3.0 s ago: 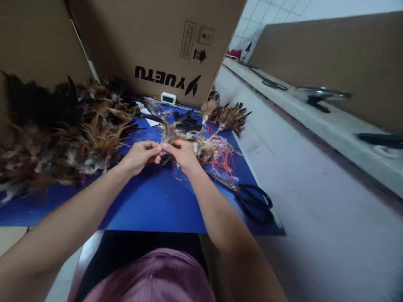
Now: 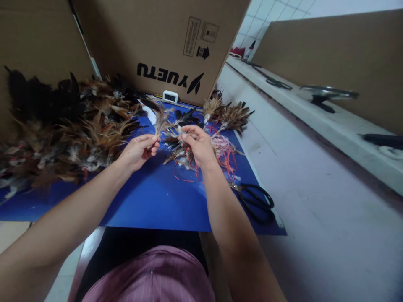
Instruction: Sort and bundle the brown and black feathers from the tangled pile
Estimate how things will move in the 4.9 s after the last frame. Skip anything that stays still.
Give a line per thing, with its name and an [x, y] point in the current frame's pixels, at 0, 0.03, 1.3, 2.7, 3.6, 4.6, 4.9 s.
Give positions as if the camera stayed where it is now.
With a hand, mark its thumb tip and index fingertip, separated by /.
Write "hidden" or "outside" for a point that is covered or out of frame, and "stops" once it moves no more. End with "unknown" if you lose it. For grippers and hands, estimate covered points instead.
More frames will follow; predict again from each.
small bunch of brown feathers: [159, 122] [160, 122] [167, 131] [167, 133] [171, 141] [151, 114] [155, 118]
dark brown feather: [178, 137] [178, 137] [186, 137] [185, 140] [173, 129] hidden hidden
left hand: [160, 139]/[158, 140] [160, 139]/[159, 140] [166, 147]/[164, 149] [167, 150]/[166, 152] [171, 155]/[168, 157] [155, 133]/[153, 134] [158, 137]/[157, 137]
right hand: [182, 134]/[182, 130] [183, 134]/[182, 130] [172, 135]/[173, 134] [171, 141]/[171, 138] [178, 137]/[179, 134] [172, 158]/[168, 159] [167, 160]/[167, 161]

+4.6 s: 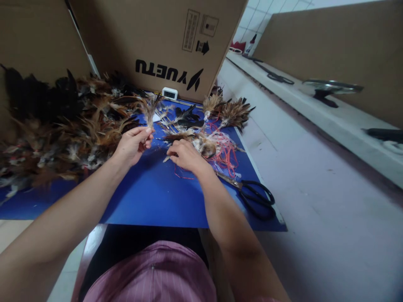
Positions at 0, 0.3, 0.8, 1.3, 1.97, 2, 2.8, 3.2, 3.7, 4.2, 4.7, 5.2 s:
small bunch of brown feathers: [150, 111] [154, 115] [157, 116] [159, 118] [161, 124] [161, 124] [165, 129] [166, 129] [166, 130] [157, 123] [158, 125] [151, 139]
slender brown feather: [169, 157] [167, 160] [167, 146] [172, 132] [178, 130] [179, 129] [178, 128] [180, 128] hidden hidden hidden hidden
left hand: [154, 131]/[153, 131] [157, 134]/[156, 135] [158, 136]/[157, 137] [160, 138]/[157, 139] [163, 141]/[160, 143] [163, 141]/[160, 143] [166, 142]/[163, 145] [166, 142]/[163, 145] [164, 141]/[163, 145] [156, 136]/[156, 139] [158, 137]/[158, 139] [149, 146]/[151, 150]
right hand: [172, 155]/[168, 157] [167, 157]/[167, 159] [168, 147]/[168, 150] [176, 136]/[176, 132] [170, 139]/[169, 136] [170, 139]/[170, 136] [167, 136]/[169, 138] [165, 138]/[168, 140] [162, 140]/[166, 141] [181, 125]/[178, 129] [178, 144]/[173, 144] [177, 157]/[170, 157]

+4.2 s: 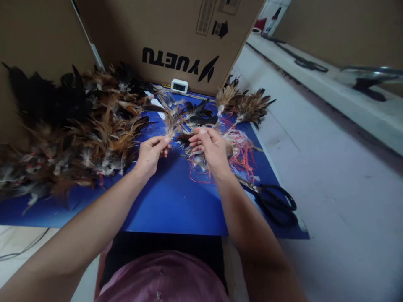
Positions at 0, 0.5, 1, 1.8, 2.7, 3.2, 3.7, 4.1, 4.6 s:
small bunch of brown feathers: [171, 125] [173, 126] [164, 141] [160, 148] [188, 143] [211, 74] [175, 98] [196, 89] [205, 115]
left hand: [171, 139]/[170, 142] [173, 140]/[172, 142] [163, 150]/[164, 153] [157, 155]/[158, 158] [189, 149]/[189, 157] [213, 75]/[211, 97] [184, 102]/[182, 117] [198, 94]/[197, 107] [205, 117]/[204, 127]
right hand: [199, 127]/[194, 131] [192, 145]/[187, 146] [193, 160]/[185, 161] [198, 209]/[187, 201] [198, 155]/[190, 154] unknown

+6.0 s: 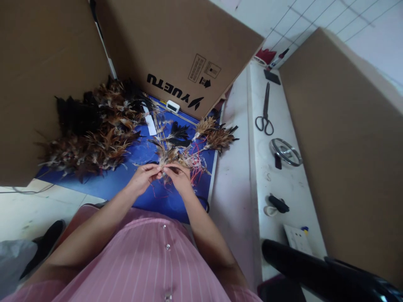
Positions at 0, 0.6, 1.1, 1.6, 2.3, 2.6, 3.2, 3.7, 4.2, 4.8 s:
small bunch of brown feathers: [164, 159] [165, 161] [164, 164] [159, 169] [133, 173] [136, 161] [145, 141] [134, 142] [138, 142] [144, 152]
left hand: [163, 169]/[162, 169] [165, 170]/[164, 172] [164, 174]/[163, 177] [157, 181]/[156, 183] [136, 186]/[134, 185] [137, 170]/[136, 171] [144, 151]/[144, 154] [133, 151]/[134, 156] [137, 151]/[137, 154] [143, 162]/[145, 163]
right hand: [165, 169]/[164, 167] [168, 167]/[166, 167] [167, 172]/[164, 172] [162, 177]/[162, 175] [165, 199]/[164, 199] [159, 177]/[155, 175] [156, 163]/[153, 161] [159, 150]/[158, 150] [163, 152]/[164, 153] [154, 166]/[152, 166]

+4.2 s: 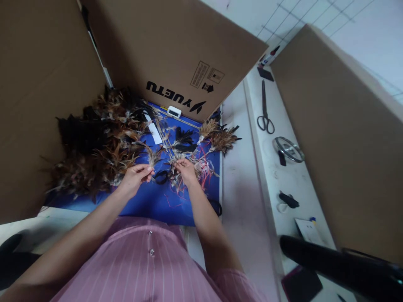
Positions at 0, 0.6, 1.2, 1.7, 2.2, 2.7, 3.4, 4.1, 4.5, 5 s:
small bunch of brown feathers: [153, 159] [161, 168] [167, 173] [173, 179] [173, 176] stops
left hand: [154, 169]/[153, 170] [163, 179]/[162, 178] [167, 187]/[166, 186] [174, 191]/[171, 190] stops
right hand: [174, 163]/[175, 163] [172, 180]/[169, 181] [174, 186]/[171, 186] [178, 188]/[175, 186] [186, 185]/[184, 179] [177, 185]/[177, 186] [181, 182]/[182, 182] [181, 183]/[182, 184] stops

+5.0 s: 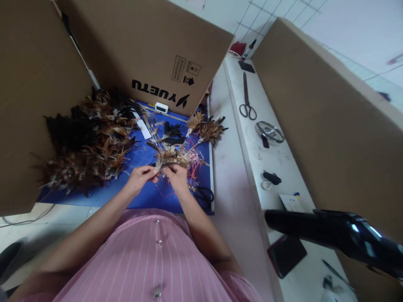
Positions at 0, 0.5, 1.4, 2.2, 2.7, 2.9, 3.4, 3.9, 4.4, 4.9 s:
small bunch of brown feathers: [160, 160] [145, 165] [142, 168] [149, 169] [150, 169] [152, 169] [153, 169] stops
thin piece of string: hidden hidden [160, 201] [155, 183] [156, 180] stops
left hand: [159, 171]/[158, 173] [147, 173]/[146, 175] [143, 177]/[143, 179] [150, 177]/[150, 179] [151, 178]/[151, 181] [154, 180]/[153, 181] stops
right hand: [164, 167]/[163, 169] [172, 180]/[170, 175] [163, 191]/[162, 191] [158, 183]/[157, 184] [160, 181]/[159, 183] stops

